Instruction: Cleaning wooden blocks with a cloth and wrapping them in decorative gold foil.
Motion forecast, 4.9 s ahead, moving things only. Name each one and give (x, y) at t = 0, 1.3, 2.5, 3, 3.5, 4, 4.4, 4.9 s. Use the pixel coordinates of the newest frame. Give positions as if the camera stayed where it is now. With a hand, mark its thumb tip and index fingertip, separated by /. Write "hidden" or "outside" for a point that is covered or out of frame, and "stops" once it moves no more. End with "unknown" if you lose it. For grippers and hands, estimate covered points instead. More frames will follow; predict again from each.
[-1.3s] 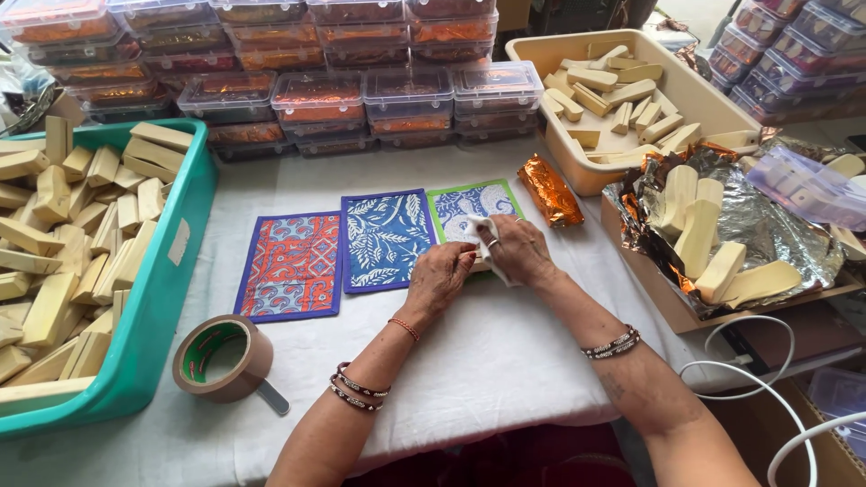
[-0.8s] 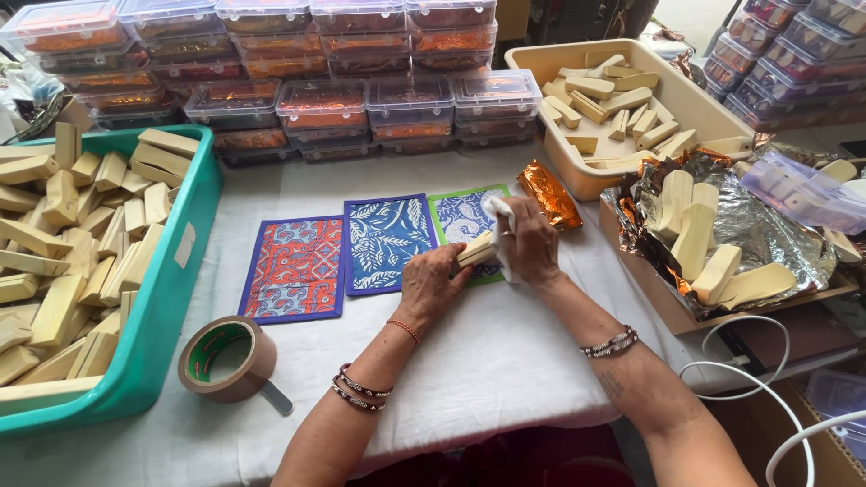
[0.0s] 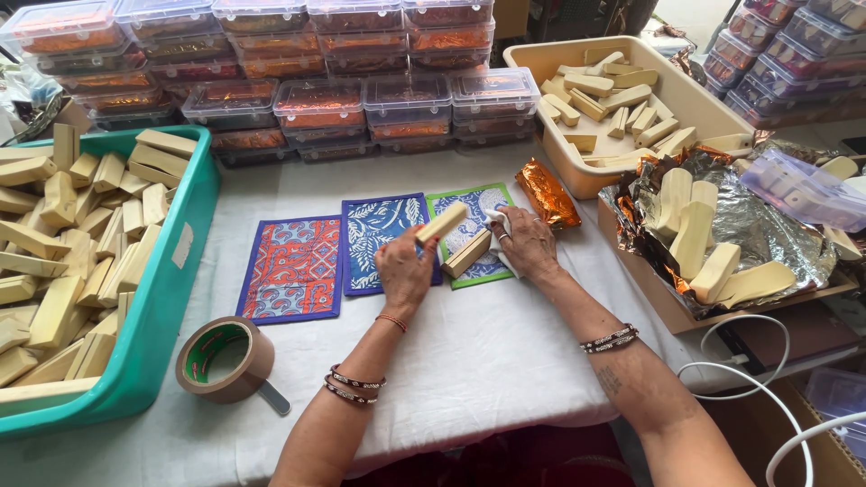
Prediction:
white cloth: (498, 225) (487, 227) (454, 237) (496, 222) (457, 236) (452, 234) (489, 225) (451, 244)
pale wooden block: (442, 223) (412, 229) stops
left hand: (438, 239)/(424, 232) (466, 268)/(453, 253) (454, 268)/(445, 247) (447, 253)/(442, 238) (453, 262)/(440, 238) (445, 257)/(441, 247) (447, 251)/(443, 248) (441, 248)/(435, 241)
right hand: (493, 222)/(502, 211) (489, 238)/(492, 230) (467, 240)/(462, 216) (507, 226)/(499, 213) (484, 247)/(461, 223) (469, 240)/(462, 216) (506, 236)/(491, 220) (475, 256)/(452, 231)

